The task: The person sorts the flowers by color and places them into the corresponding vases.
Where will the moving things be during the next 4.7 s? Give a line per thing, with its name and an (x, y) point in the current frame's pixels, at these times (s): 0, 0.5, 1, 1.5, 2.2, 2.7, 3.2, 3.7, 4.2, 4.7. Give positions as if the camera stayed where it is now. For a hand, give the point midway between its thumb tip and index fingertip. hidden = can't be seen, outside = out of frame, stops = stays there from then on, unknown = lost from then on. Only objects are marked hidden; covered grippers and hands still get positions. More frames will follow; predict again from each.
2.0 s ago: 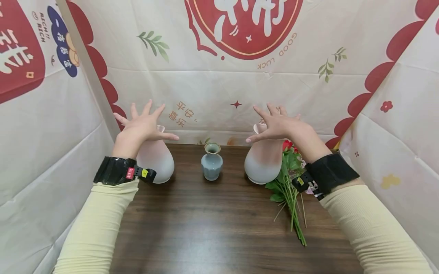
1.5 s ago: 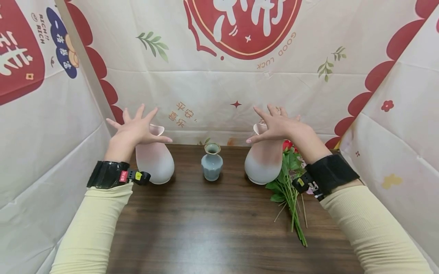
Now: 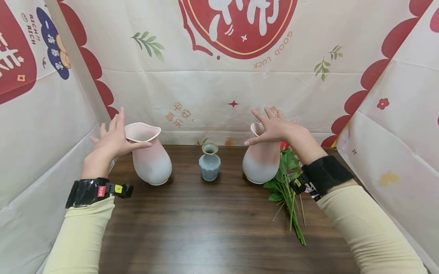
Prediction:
left hand: (143, 125) (137, 133) (146, 140) (150, 142) stops

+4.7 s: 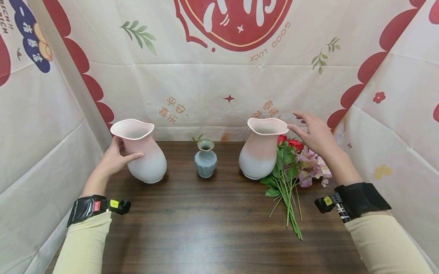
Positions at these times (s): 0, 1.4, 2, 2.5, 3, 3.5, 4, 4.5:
right hand: (297, 119) (301, 145) (301, 158) (305, 169) (306, 174) (306, 177) (304, 178) (299, 178)

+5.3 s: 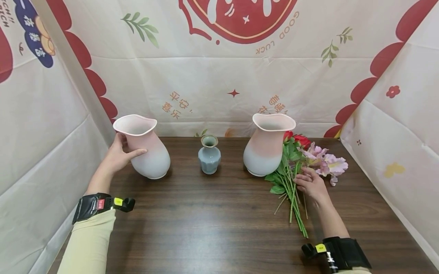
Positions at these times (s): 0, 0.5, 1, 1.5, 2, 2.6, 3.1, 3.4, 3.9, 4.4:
red rose with leafy stem: (298, 164) (298, 164) (299, 165) (299, 165) (299, 165) (300, 163) (305, 154) (308, 149) (319, 139) (323, 129)
right hand: (304, 173) (303, 176) (305, 178) (307, 177) (305, 180) (308, 174) (310, 166) (311, 164) (317, 158) (315, 153)

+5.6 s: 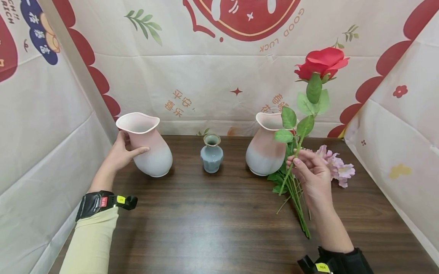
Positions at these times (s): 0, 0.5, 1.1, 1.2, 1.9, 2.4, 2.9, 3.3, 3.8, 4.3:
red rose with leafy stem: (307, 122) (289, 115) (253, 102) (240, 92) (183, 57) (155, 38) (140, 42) (139, 53) (170, 86) (175, 88)
right hand: (302, 156) (286, 151) (254, 137) (245, 132) (191, 91) (163, 66) (152, 73) (150, 89) (161, 113) (167, 114)

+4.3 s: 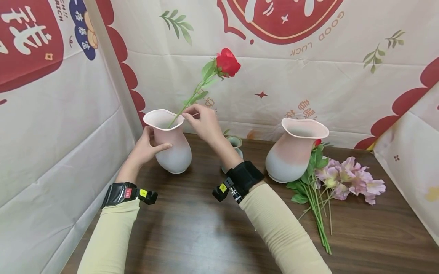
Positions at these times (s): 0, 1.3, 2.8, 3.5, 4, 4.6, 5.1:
red rose with leafy stem: (200, 88) (202, 92) (175, 109) stops
right hand: (191, 113) (194, 101) (187, 120) (201, 123) (214, 127) (229, 135) (249, 153)

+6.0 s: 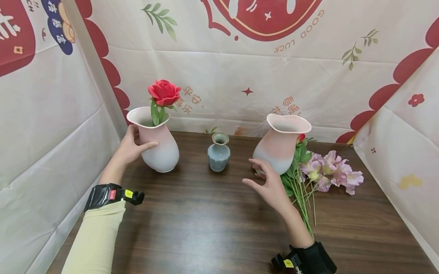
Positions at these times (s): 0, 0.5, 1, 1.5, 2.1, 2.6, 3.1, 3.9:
red rose with leafy stem: (296, 162) (296, 162) (296, 162) (296, 162) (299, 165) (308, 162) (315, 155) (319, 147)
right hand: (253, 169) (283, 173) (307, 177) (309, 184) (308, 188) (316, 183) (320, 175) (318, 174)

